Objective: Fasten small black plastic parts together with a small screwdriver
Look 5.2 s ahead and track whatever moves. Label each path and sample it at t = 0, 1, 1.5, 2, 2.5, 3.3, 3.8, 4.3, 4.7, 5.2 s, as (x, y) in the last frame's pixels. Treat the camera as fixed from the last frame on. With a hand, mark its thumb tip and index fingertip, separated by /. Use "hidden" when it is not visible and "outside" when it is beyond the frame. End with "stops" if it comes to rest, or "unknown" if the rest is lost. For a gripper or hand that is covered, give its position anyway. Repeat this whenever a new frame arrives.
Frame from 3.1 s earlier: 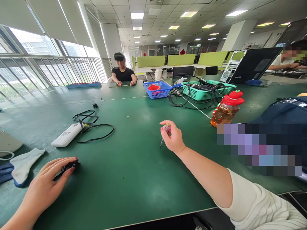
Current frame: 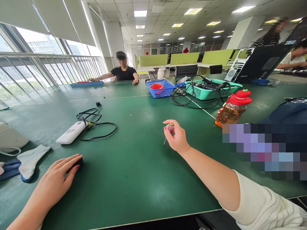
small screwdriver with clear handle: (169, 130) (169, 130) (169, 130) (170, 130) (169, 131) (165, 133) (161, 138) (160, 137) (160, 137) (160, 142)
black plastic block: (80, 162) (77, 165) (76, 165) (102, 159) (130, 153) (149, 136) stops
right hand: (165, 128)/(163, 125) (165, 128)/(163, 125) (165, 128)/(163, 125) (165, 128)/(163, 125) (164, 129)/(162, 126) (161, 133)/(158, 130) (157, 139)/(153, 136) (157, 139)/(153, 137) (157, 138)/(154, 137) (154, 141)/(153, 142)

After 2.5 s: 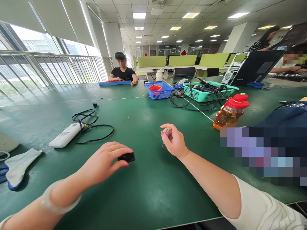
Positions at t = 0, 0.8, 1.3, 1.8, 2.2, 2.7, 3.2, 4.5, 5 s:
small screwdriver with clear handle: (167, 134) (164, 136) (159, 143) (158, 141) (158, 141) (158, 146) (157, 151) (161, 136) (162, 133)
black plastic block: (127, 157) (147, 139) stops
left hand: (128, 161)/(132, 152) (149, 142)/(150, 133) (150, 141)/(150, 137) stops
right hand: (163, 133)/(161, 129) (159, 137)/(157, 134) (155, 143)/(151, 140) (155, 143)/(151, 141) (155, 143)/(152, 141) (152, 146)/(151, 147) (149, 150)/(151, 152) (157, 136)/(156, 134) (159, 130)/(159, 131)

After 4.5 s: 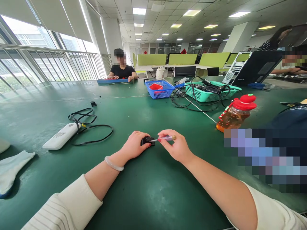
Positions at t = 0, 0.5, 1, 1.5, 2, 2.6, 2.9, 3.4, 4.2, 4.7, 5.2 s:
small screwdriver with clear handle: (165, 139) (165, 135) (166, 134) stops
right hand: (160, 138)/(159, 136) (162, 132)/(162, 133) (163, 130)/(165, 132) (164, 128)/(165, 131) (163, 130)/(164, 131) (165, 128)/(168, 126) (165, 129)/(169, 125) (168, 127)/(172, 123) (167, 129)/(171, 123) (168, 129)/(172, 122) (165, 131)/(168, 125)

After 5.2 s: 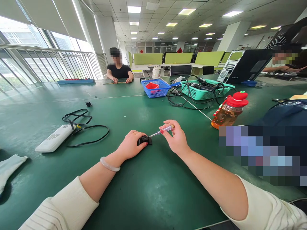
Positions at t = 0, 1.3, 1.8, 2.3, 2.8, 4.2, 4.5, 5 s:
small screwdriver with clear handle: (163, 130) (150, 149) (153, 148) (155, 146) (156, 145) (159, 140) stops
left hand: (146, 143)/(148, 138) (141, 139)/(143, 134) (142, 139)/(143, 134) (143, 140)/(144, 135) stops
right hand: (161, 130)/(163, 124) (149, 153)/(148, 154) (149, 152)/(149, 150) (149, 150)/(150, 147) (151, 147)/(149, 145) (155, 141)/(154, 142) stops

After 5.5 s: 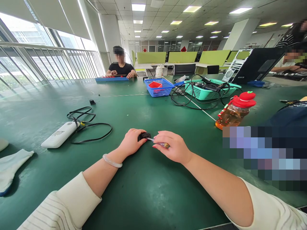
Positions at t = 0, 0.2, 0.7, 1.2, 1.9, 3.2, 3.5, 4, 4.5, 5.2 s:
small screwdriver with clear handle: (160, 143) (155, 149) (160, 139) (159, 149) (161, 147) (160, 146) (160, 148) (163, 139) (164, 132) (165, 134)
right hand: (154, 145)/(154, 144) (150, 151)/(151, 151) (155, 140)/(154, 138) (150, 153)/(153, 153) (153, 146)/(155, 150) (155, 145)/(154, 147) (155, 146)/(154, 149) (156, 139)/(156, 141) (158, 132)/(163, 133) (163, 128)/(165, 136)

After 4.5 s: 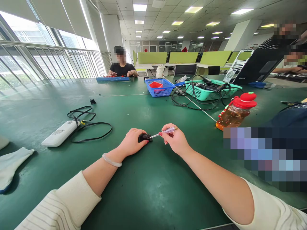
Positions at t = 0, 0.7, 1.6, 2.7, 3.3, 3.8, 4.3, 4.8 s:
small screwdriver with clear handle: (164, 132) (166, 134) (163, 142) (162, 148) (160, 150) stops
right hand: (159, 132)/(163, 133) (163, 128)/(165, 136) (157, 141)/(158, 144) (153, 148)/(156, 151) (152, 151)/(156, 153) (152, 150)/(156, 152) (152, 149)/(155, 150) (153, 148)/(154, 150)

